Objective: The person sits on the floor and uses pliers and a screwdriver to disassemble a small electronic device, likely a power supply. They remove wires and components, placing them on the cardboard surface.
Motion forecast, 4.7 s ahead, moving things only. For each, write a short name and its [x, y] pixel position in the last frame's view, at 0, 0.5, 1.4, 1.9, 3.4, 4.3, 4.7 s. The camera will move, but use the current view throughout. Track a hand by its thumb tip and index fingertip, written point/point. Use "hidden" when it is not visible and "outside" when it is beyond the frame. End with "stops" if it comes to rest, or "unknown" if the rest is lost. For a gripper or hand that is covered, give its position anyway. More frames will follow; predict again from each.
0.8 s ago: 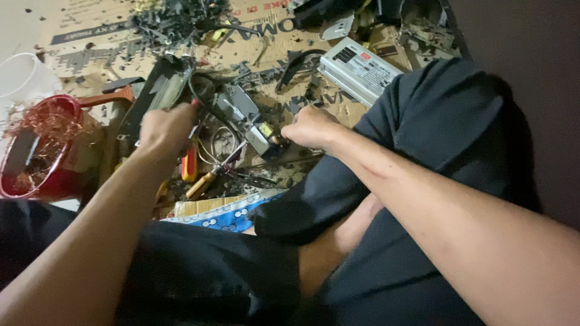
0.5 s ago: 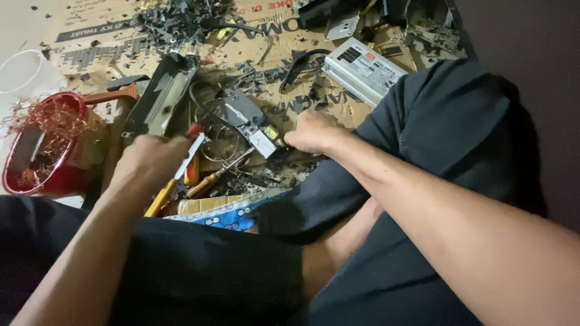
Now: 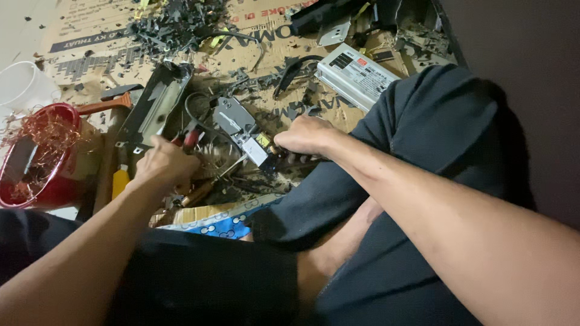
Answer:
red and black pliers: [187, 143] [167, 140] [253, 183] [269, 179] [270, 180] [260, 170] [265, 173]
power supply circuit board with wires: [245, 132] [241, 132] [235, 125] [238, 126] [247, 124] stops
left hand: [195, 166]/[168, 158] [186, 162]/[185, 165] [239, 194]/[263, 199] [262, 182]/[280, 180] [274, 181]/[299, 185] [262, 161]/[285, 179] [270, 169]/[286, 180]
right hand: [284, 141]/[296, 152] [277, 149]/[287, 148] [274, 138]/[281, 134] [280, 125]/[289, 129] [295, 107]/[296, 105] [295, 134]/[291, 131] [294, 135]/[288, 130]

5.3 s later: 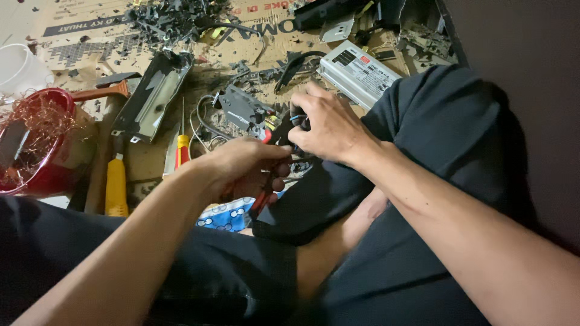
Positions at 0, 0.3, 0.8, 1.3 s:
red and black pliers: [270, 163] [270, 161] [278, 151] [284, 158]
left hand: [288, 153]/[292, 164] [295, 151]/[292, 165] [295, 140]/[294, 151] [291, 140]/[314, 157]

